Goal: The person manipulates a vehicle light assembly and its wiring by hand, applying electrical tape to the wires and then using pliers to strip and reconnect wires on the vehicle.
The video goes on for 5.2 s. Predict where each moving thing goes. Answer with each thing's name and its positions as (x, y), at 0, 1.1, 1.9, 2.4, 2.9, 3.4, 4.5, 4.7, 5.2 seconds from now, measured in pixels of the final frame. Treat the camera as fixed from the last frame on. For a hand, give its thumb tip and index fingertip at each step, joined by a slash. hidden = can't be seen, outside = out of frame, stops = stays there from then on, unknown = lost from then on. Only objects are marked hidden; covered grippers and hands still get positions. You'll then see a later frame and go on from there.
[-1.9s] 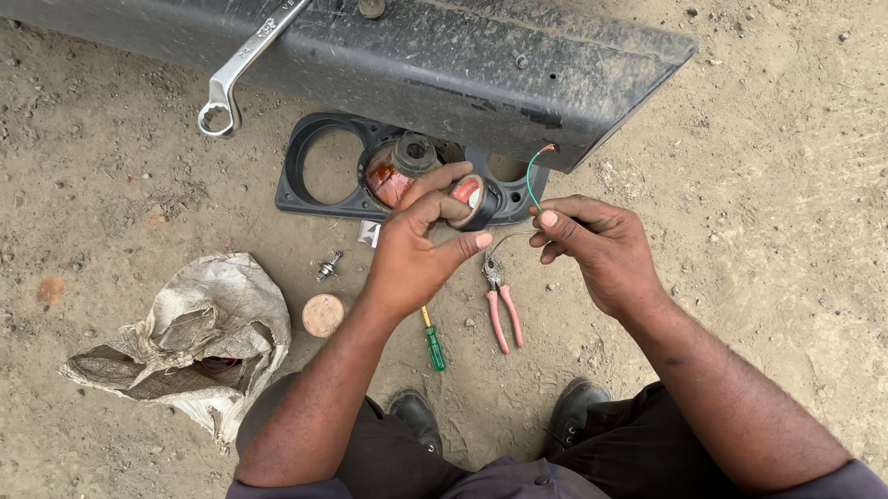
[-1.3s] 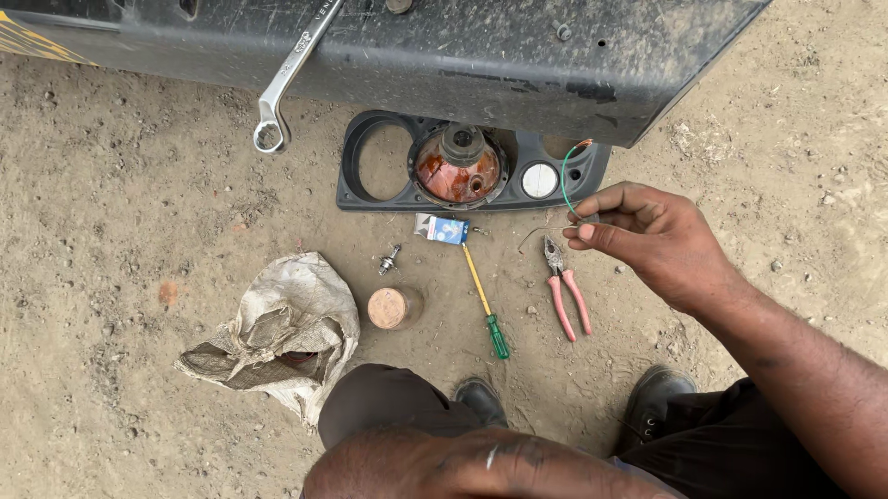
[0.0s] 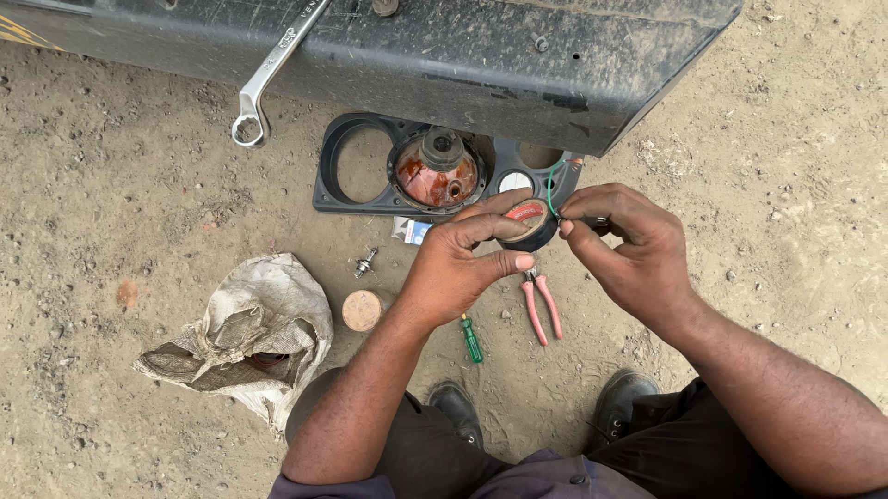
black electrical tape roll: (527, 225) (561, 225) (548, 229) (564, 208) (524, 203) (519, 246) (559, 188) (570, 198) (563, 189)
small bulb holder with green wire: (562, 218) (586, 226) (575, 225) (533, 233) (557, 211) (545, 228) (538, 224) (534, 229) (558, 228)
left hand: (531, 263)/(533, 231) (546, 259)/(538, 206) (559, 259)/(538, 253) (574, 256)/(546, 202) (550, 226)/(533, 184) (538, 215)/(526, 220) (533, 214)/(540, 206) (536, 219)/(537, 205) (554, 233)/(552, 217)
right hand: (570, 227)/(567, 217) (560, 231)/(570, 217) (562, 222)/(567, 215) (549, 252)/(545, 223) (564, 224)/(556, 215) (544, 236)/(546, 224) (564, 201)/(542, 190) (568, 202)/(528, 198) (563, 228)/(548, 190)

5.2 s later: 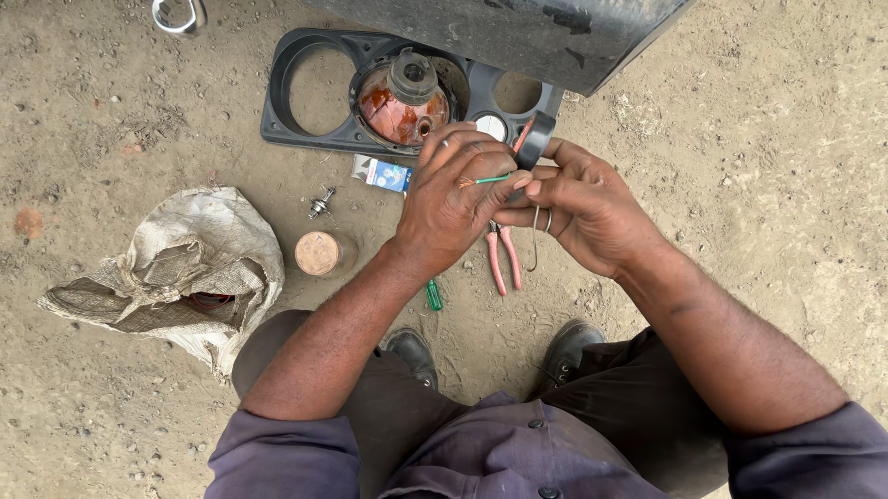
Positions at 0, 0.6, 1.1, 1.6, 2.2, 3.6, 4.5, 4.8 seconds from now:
black electrical tape roll: (533, 141) (510, 150) (498, 134) (505, 149) (503, 152) (504, 165) (498, 159) (500, 153)
small bulb holder with green wire: (524, 183) (508, 186) (525, 176) (533, 168) (530, 172) (537, 173) (532, 154) (536, 150)
left hand: (519, 188)/(521, 169) (503, 173)/(518, 129) (505, 189)/(525, 133) (528, 203)/(521, 153) (524, 198)/(515, 134) (510, 202)/(512, 174) (535, 181)/(479, 119) (519, 182)/(473, 111)
right hand: (531, 182)/(514, 143) (531, 192)/(522, 148) (533, 185)/(534, 158) (536, 171)/(533, 166) (546, 173)/(536, 173) (541, 150)/(548, 155) (529, 144)/(536, 150) (533, 138)/(538, 145)

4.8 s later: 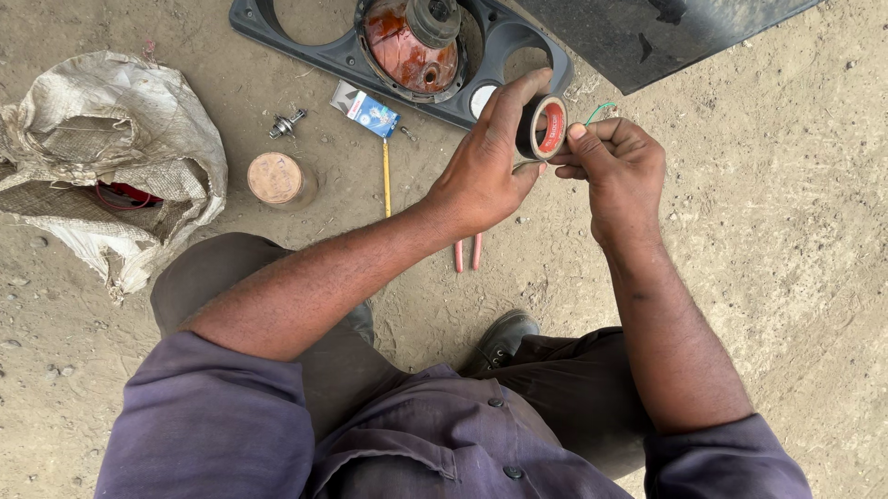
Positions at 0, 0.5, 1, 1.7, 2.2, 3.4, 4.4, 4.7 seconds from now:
black electrical tape roll: (542, 128) (567, 129) (577, 152) (582, 148) (598, 154) (569, 143) (540, 114) (533, 118)
small bulb holder with green wire: (573, 140) (594, 132) (604, 135) (590, 124) (571, 143) (577, 138) (561, 147) (569, 134)
left hand: (543, 165)/(541, 72) (527, 142)/(584, 92) (545, 162)/(600, 127) (554, 162)/(591, 104) (550, 170)/(573, 126) (562, 165)/(553, 153) (552, 155)/(538, 121) (557, 170)/(544, 130)
right hand: (578, 126)/(575, 135) (598, 122)/(585, 128) (598, 123)/(597, 123) (595, 141)/(588, 118) (577, 151)/(589, 111) (575, 140)/(580, 129) (565, 152)/(577, 121) (563, 136)/(569, 124)

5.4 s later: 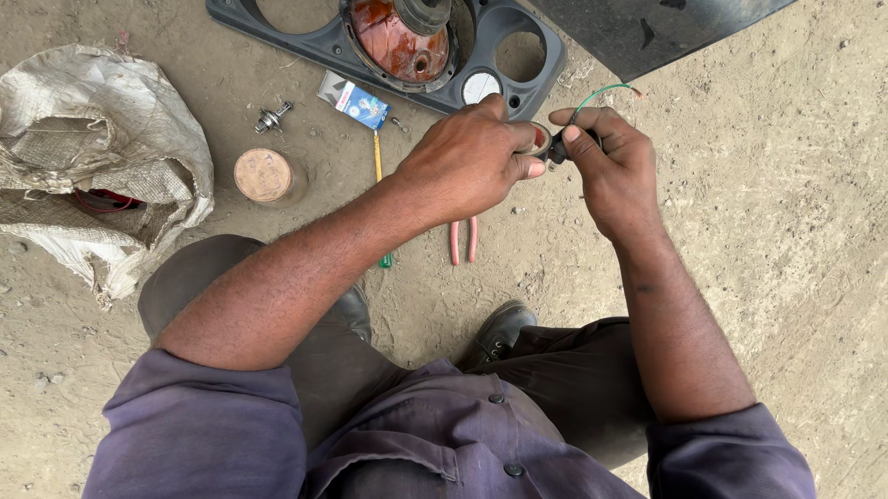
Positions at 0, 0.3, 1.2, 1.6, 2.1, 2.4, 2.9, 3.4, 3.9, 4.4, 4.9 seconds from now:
black electrical tape roll: (534, 141) (529, 144) (513, 148) (495, 137) (509, 144) (517, 145) (516, 151) (515, 142) (517, 131) (518, 133) (510, 139)
small bulb holder with green wire: (561, 143) (553, 151) (538, 156) (530, 160) (537, 147) (542, 142) (541, 145) (541, 143) (546, 140) (548, 146) (534, 156)
left hand: (541, 173)/(531, 147) (533, 172)/(527, 147) (513, 168)/(523, 133) (527, 158)/(522, 142) (528, 161)/(533, 115) (533, 168)/(529, 138) (528, 172)/(525, 143) (540, 159)/(514, 134) (540, 158)/(534, 125) (538, 166)/(528, 133) (522, 167)/(525, 118)
right hand: (569, 132)/(559, 122) (558, 141)/(556, 145) (544, 154)/(543, 149) (534, 158)/(538, 157) (536, 143)/(544, 146) (544, 139)/(543, 139) (543, 145)/(541, 150) (540, 147)/(540, 154) (541, 140)/(544, 148) (553, 133)/(554, 140) (534, 145)/(536, 150)

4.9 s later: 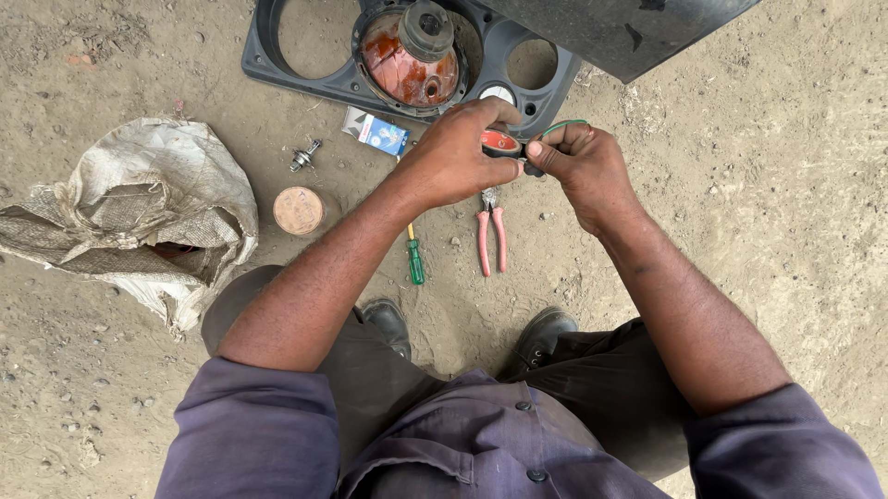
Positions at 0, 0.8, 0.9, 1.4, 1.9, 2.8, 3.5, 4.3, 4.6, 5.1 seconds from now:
black electrical tape roll: (501, 146) (515, 156) (515, 156) (513, 153) (498, 162) (489, 173) (502, 173) stops
left hand: (515, 170)/(514, 123) (527, 177)/(518, 125) (528, 177)/(519, 122) (528, 178)/(514, 129) (518, 187)/(512, 158) (520, 147)/(512, 153) (526, 133)/(524, 139) (531, 131)/(524, 148) (536, 139)/(531, 139) (519, 150)/(523, 136)
right hand: (531, 146)/(536, 150) (535, 135)/(539, 133) (536, 135)/(539, 134) (541, 134)/(535, 128) (523, 148)/(526, 151) (539, 145)/(527, 136) (543, 155)/(536, 138) (534, 163)/(548, 148) (542, 168)/(547, 153) (534, 157)/(532, 155)

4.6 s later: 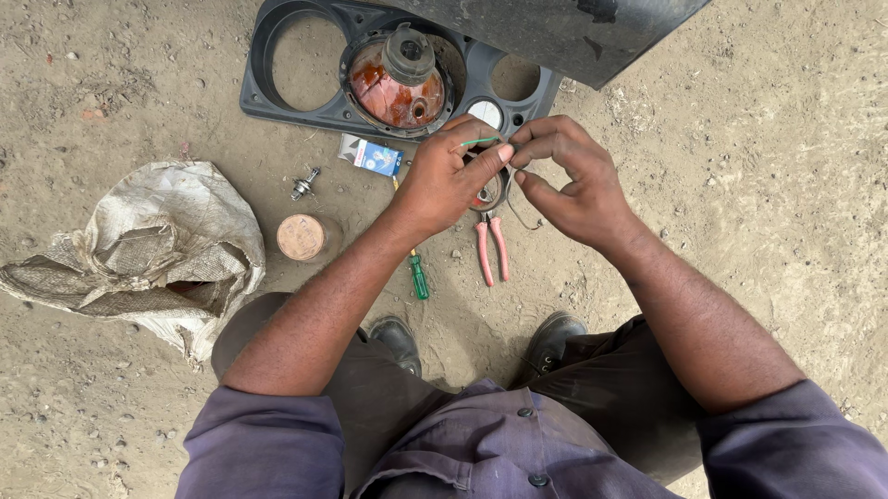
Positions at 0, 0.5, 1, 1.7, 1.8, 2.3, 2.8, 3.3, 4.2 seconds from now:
small bulb holder with green wire: (508, 155) (505, 164) (491, 155) (510, 166) (510, 170) (515, 187) (509, 186) (504, 181) (509, 188)
left hand: (510, 150)/(507, 151) (497, 163)/(500, 149) (482, 147)/(477, 152) (477, 177)/(495, 166) (490, 180)/(497, 175) (491, 187)/(498, 184) (491, 187)/(492, 180) (487, 185)/(489, 155) (499, 206)/(497, 172)
right hand: (521, 177)/(522, 163) (513, 167)/(512, 165) (501, 171)/(496, 168) (510, 171)/(513, 162) (509, 175)/(510, 170) (510, 185)/(514, 183) (513, 178)/(521, 179) (513, 174)/(514, 170) (509, 178)/(509, 177)

